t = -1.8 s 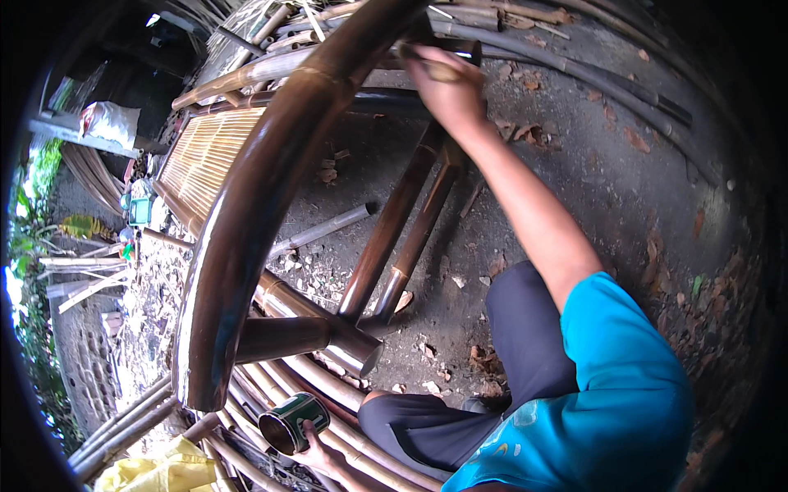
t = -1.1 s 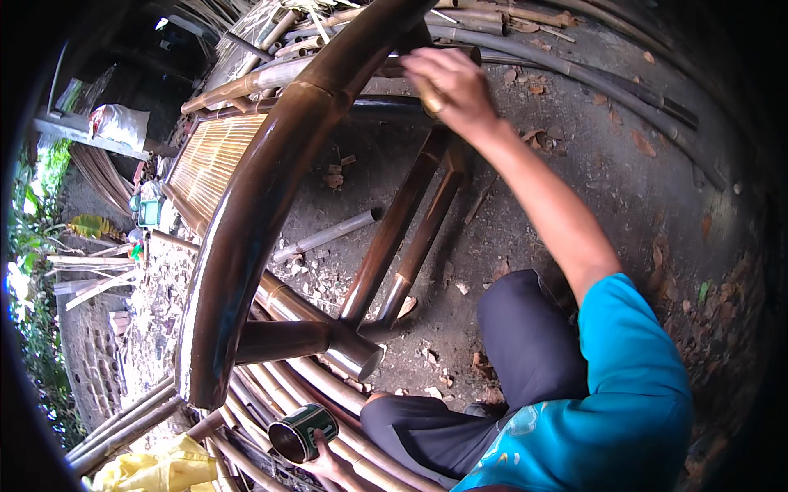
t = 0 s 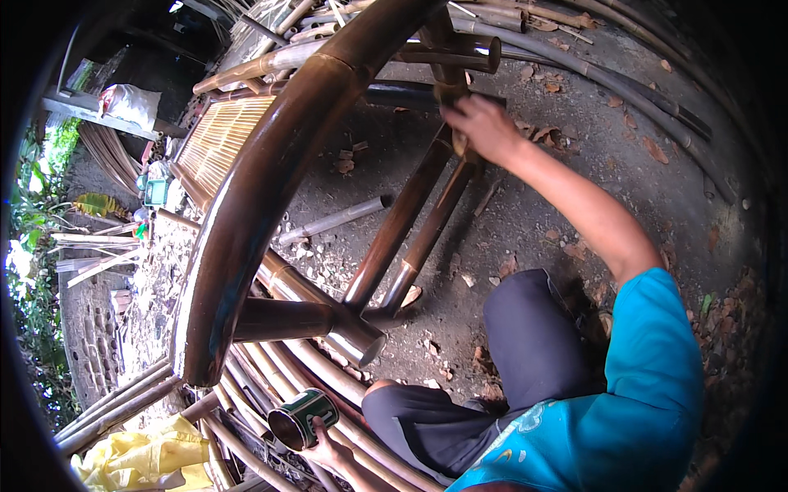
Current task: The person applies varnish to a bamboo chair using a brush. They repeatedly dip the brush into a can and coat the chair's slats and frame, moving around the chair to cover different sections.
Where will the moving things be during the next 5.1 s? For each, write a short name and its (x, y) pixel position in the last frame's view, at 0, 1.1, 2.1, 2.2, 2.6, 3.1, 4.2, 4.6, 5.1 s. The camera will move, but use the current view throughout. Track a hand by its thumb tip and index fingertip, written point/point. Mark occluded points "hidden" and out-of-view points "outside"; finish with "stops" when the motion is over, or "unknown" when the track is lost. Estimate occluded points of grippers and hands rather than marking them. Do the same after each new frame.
wooden-handled paintbrush: (457, 130) (469, 107) (520, 23) (496, 15) (482, 1) (349, 202) (274, 395) (312, 455) (372, 416)
green varnish can: (303, 419) (292, 423) (305, 432) (309, 435) (305, 438) (306, 442) (315, 457) (348, 436) (397, 399)
left hand: (318, 419)/(285, 424) (306, 425)/(272, 426) (326, 437)/(293, 432) (330, 438)/(295, 433) (324, 443)/(292, 436) (332, 445)/(285, 441) (342, 461)/(296, 453) (381, 438)/(318, 433) (427, 409)/(365, 397)
right hand: (466, 130)/(445, 117) (464, 101)/(460, 87) (522, 19)/(521, 13) (497, 13)/(497, 5) outside (353, 213)/(350, 186) (273, 394)/(260, 389) (310, 464)/(308, 450) (373, 428)/(369, 416)

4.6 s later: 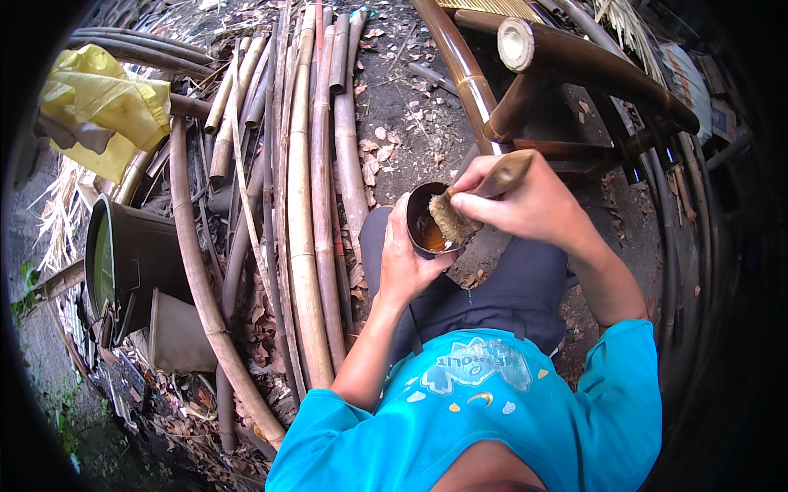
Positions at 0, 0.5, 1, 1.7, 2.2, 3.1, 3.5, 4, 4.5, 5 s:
wooden-handled paintbrush: (478, 196) (501, 220) (506, 234) (503, 240) (538, 214) (457, 181) (458, 174) (448, 205) (461, 219) (428, 118)
green varnish can: (436, 221) (475, 234) (480, 236) (473, 239) (397, 210) (284, 264) (284, 267) (298, 260) stops
left hand: (456, 250)/(416, 193) (480, 264)/(456, 208) (481, 266)/(463, 211) (480, 267)/(456, 215) (431, 235)/(374, 188) (309, 270)/(254, 260) (310, 274)/(256, 263) (322, 264)/(272, 253) (320, 266)/(267, 256) (323, 271)/(268, 263)
right hand: (462, 203)/(464, 190) (492, 230)/(491, 220) (500, 241)/(496, 227) (513, 236)/(506, 228) (559, 218)/(547, 206) (458, 186)/(455, 175) (457, 177)/(452, 165) (445, 204)/(449, 201) (459, 223)/(458, 216) (441, 128)/(445, 128)

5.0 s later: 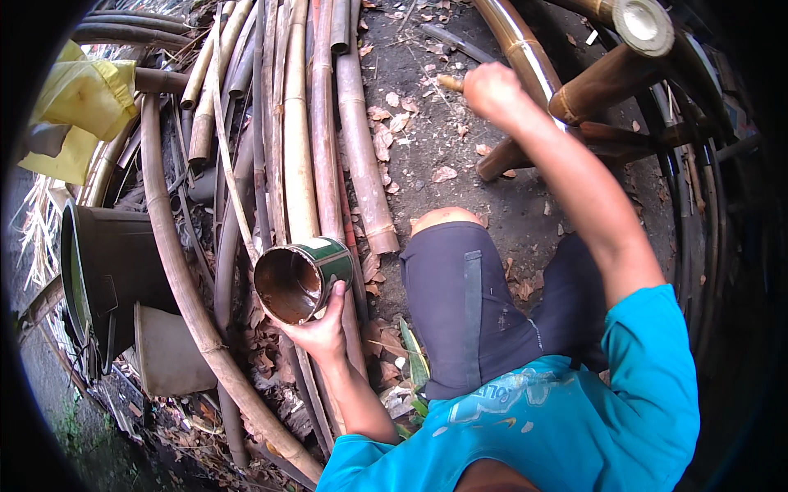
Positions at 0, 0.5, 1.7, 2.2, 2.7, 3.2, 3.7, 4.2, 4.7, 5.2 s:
wooden-handled paintbrush: (458, 85) (466, 169) (619, 148) (626, 134) (620, 149) (536, 102) (561, 96) (448, 118) (435, 132) (451, 139)
green varnish can: (302, 279) (305, 266) (304, 261) (322, 259) (346, 253) (357, 262) (338, 272) (319, 275) (303, 285) (307, 282)
left hand: (337, 284)/(264, 279) (331, 278)/(261, 270) (331, 266)/(261, 256) (354, 270)/(270, 250) (377, 271)/(299, 241) (378, 271)/(322, 246) (372, 279)/(297, 259) (350, 281)/(286, 270) (327, 294)/(272, 288) (337, 290)/(277, 283)
right hand: (475, 97)/(478, 97) (464, 171)/(465, 168) (625, 169)/(617, 153) (625, 154)/(629, 137) (610, 156)/(606, 141) (545, 114)/(546, 105) (568, 113)/(568, 107) (471, 117)/(474, 118) (444, 139)/(447, 136) (455, 135)/(458, 135)

